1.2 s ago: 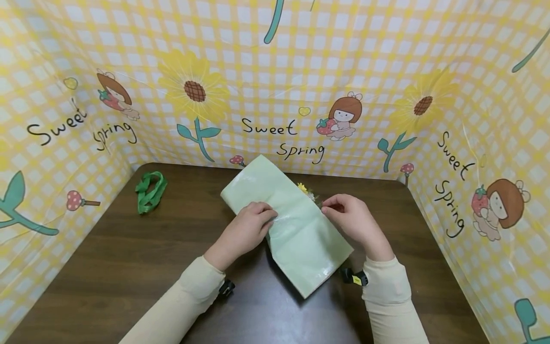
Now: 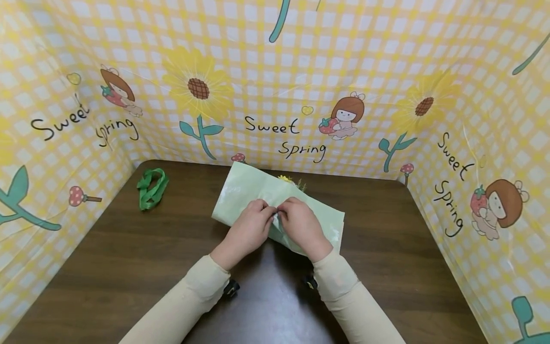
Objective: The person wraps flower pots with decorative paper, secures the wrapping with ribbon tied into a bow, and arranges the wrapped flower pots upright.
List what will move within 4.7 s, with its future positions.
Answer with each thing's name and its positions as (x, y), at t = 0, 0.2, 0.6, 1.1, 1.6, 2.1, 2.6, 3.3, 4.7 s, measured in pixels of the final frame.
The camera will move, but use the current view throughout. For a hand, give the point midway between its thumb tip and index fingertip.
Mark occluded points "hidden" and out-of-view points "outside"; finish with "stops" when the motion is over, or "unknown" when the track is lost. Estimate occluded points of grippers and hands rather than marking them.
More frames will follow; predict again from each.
left hand: (266, 213) (261, 212) (250, 205) (209, 204) (205, 208) (207, 200) (265, 217) (270, 220) (270, 222)
right hand: (269, 211) (268, 212) (270, 212) (269, 213) (267, 213) (268, 212) (269, 212) (329, 219) (320, 206)

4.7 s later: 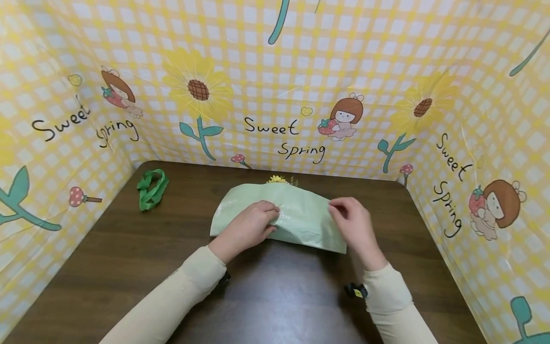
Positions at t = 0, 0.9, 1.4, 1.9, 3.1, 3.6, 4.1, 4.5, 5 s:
left hand: (269, 222) (266, 221) (219, 206) (214, 219) (214, 222) (217, 218) (217, 226) (219, 220) (223, 218)
right hand: (319, 206) (268, 210) (263, 215) (263, 212) (258, 212) (256, 214) (260, 210) stops

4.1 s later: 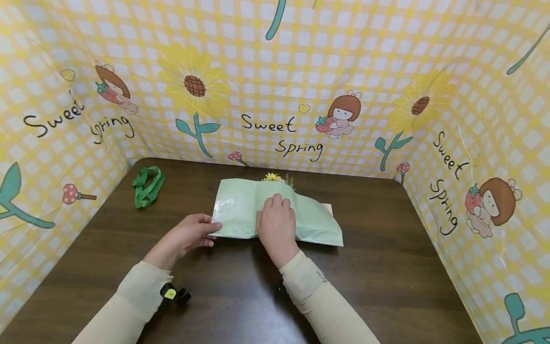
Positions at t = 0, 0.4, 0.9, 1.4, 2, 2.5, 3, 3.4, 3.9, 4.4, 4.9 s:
light green wrapping paper: (275, 210) (275, 211) (275, 211) (275, 211) (277, 211) (279, 210) (282, 211) stops
left hand: (213, 224) (216, 218) (220, 216) (217, 214) (222, 211) (231, 208) (238, 207) (250, 208) (259, 209) (263, 212) (256, 204)
right hand: (257, 208) (256, 208) (256, 207) (257, 207) (257, 208) (256, 208) (260, 209) (261, 212) (263, 213) (270, 205) (270, 210)

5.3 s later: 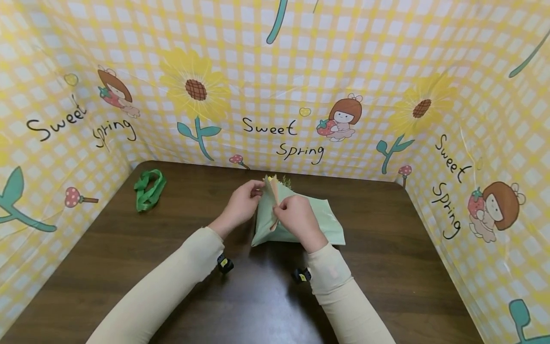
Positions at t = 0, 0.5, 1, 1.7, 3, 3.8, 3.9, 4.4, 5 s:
left hand: (254, 190) (267, 199) (270, 207) (270, 208) (274, 216) (275, 219) (275, 219) (280, 217) (282, 220)
right hand: (270, 212) (271, 211) (271, 213) (270, 238) (301, 210) (323, 224) (323, 223) (325, 221) (325, 219)

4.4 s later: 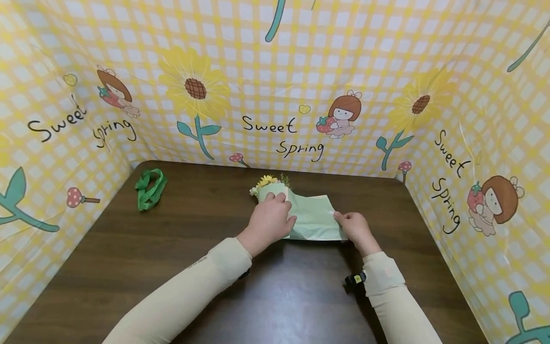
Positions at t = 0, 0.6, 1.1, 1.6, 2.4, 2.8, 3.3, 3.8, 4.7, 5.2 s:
light green wrapping paper: (296, 214) (296, 214) (296, 213) (296, 212) (290, 211) (287, 210) (283, 212) (282, 212) (278, 212) (276, 213)
left hand: (281, 215) (283, 217) (282, 213) (282, 212) (275, 214) (276, 214) (276, 213) (273, 212) (270, 213) (264, 212)
right hand: (326, 218) (326, 216) (326, 209) (322, 203) (304, 195) (293, 192) (279, 194) (271, 194) (264, 198) (260, 201)

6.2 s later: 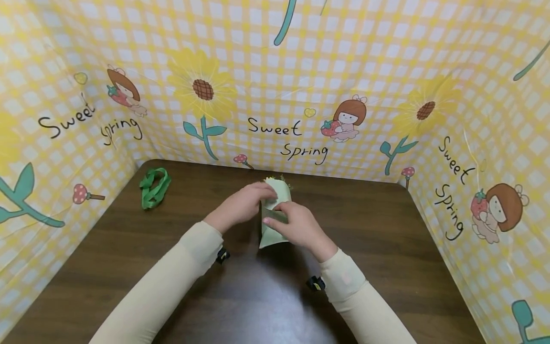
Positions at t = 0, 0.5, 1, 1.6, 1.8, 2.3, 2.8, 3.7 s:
left hand: (257, 198) (263, 209) (264, 205) (270, 212) (271, 213) (266, 218) stops
right hand: (259, 214) (269, 220) (286, 226) (290, 235) (294, 239) (296, 244) (293, 247) (282, 238)

